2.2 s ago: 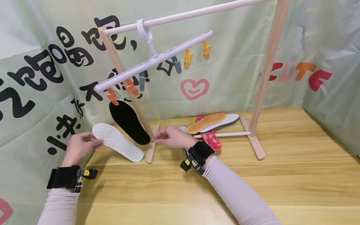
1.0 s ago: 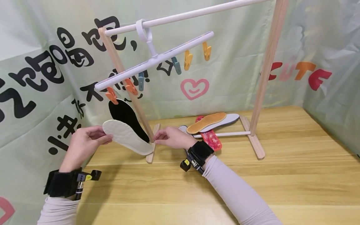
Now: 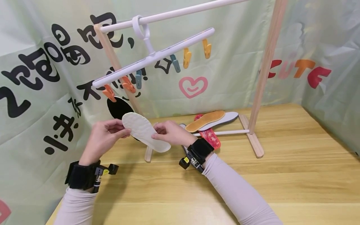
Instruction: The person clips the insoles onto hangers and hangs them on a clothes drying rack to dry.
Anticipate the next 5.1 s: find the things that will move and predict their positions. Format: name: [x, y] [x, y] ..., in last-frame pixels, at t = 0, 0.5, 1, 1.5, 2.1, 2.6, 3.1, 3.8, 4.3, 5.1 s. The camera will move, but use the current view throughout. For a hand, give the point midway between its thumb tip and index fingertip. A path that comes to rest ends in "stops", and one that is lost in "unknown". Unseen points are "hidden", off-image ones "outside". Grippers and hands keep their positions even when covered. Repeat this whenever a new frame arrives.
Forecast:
white textured insole: [145, 132] [150, 129] [151, 127] [151, 124] [151, 124] [149, 124] [146, 125] [141, 123] stops
left hand: [132, 129] [137, 127] [138, 124] [144, 125] [148, 128] [146, 128] [142, 127] [137, 127] stops
right hand: [153, 137] [156, 135] [157, 133] [157, 130] [156, 129] [157, 129] [156, 130] [144, 104] [134, 89] [130, 79]

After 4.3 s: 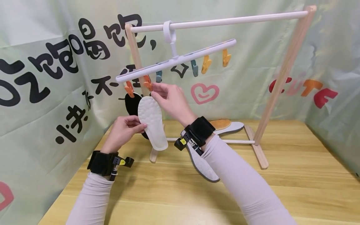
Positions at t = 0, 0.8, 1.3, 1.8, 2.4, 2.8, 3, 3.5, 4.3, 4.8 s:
left hand: [149, 125] [150, 126] [149, 125] [148, 123] [149, 123] [151, 123] [153, 124] [154, 122] stops
right hand: [154, 88] [150, 78] [145, 80] [143, 81] [145, 80] [148, 79] stops

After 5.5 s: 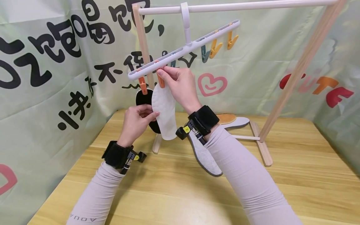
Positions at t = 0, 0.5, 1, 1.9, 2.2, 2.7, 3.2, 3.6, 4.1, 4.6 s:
white textured insole: [164, 111] [164, 109] [164, 109] [165, 106] stops
left hand: [160, 112] [160, 111] [161, 111] [161, 113] [161, 114] [163, 119] [167, 121] [170, 123] [172, 125] [174, 127]
right hand: [160, 69] [159, 69] [158, 70] [169, 79] [173, 83] [180, 89] [187, 95] [194, 100] [206, 102] [210, 105]

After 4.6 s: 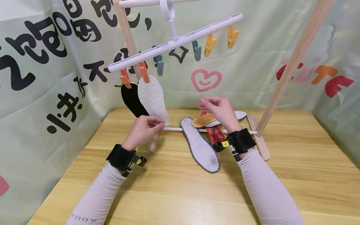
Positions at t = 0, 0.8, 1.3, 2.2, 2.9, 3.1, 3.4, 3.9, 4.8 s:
orange insole: [209, 119] [209, 119] [209, 119] [220, 117] [219, 116] [220, 116] [220, 116] [220, 118] [220, 120]
left hand: [167, 125] [181, 121] [193, 113] [204, 111] [207, 118] [208, 120] stops
right hand: [203, 101] [212, 104] [217, 104] [226, 110] [229, 118] [229, 120] stops

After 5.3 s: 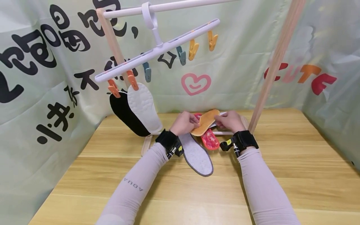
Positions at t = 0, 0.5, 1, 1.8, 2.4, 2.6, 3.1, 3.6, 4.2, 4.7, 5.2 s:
orange insole: [205, 122] [205, 122] [204, 121] [202, 121] [200, 120] [200, 119] [197, 118] [194, 117] [191, 116] [186, 117] [181, 117]
left hand: [203, 125] [203, 125] [202, 125] [200, 127] [197, 129] [196, 129] [195, 128] [193, 125] [189, 121] [185, 119] [180, 119]
right hand: [219, 119] [218, 117] [218, 115] [215, 111] [213, 109] [212, 107] [209, 105] [206, 104] [201, 106] [197, 106] [192, 107]

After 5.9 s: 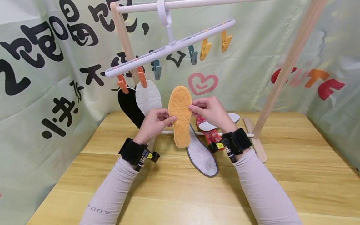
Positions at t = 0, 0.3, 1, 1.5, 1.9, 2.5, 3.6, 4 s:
orange insole: [181, 116] [178, 115] [170, 110] [166, 109] [165, 109] [165, 110] [165, 108] [165, 107]
left hand: [179, 118] [176, 117] [168, 113] [165, 110] [165, 110] [164, 111] [164, 109] [164, 108]
right hand: [192, 108] [189, 107] [174, 84] [161, 67] [155, 66] [155, 65] [159, 64] [159, 64]

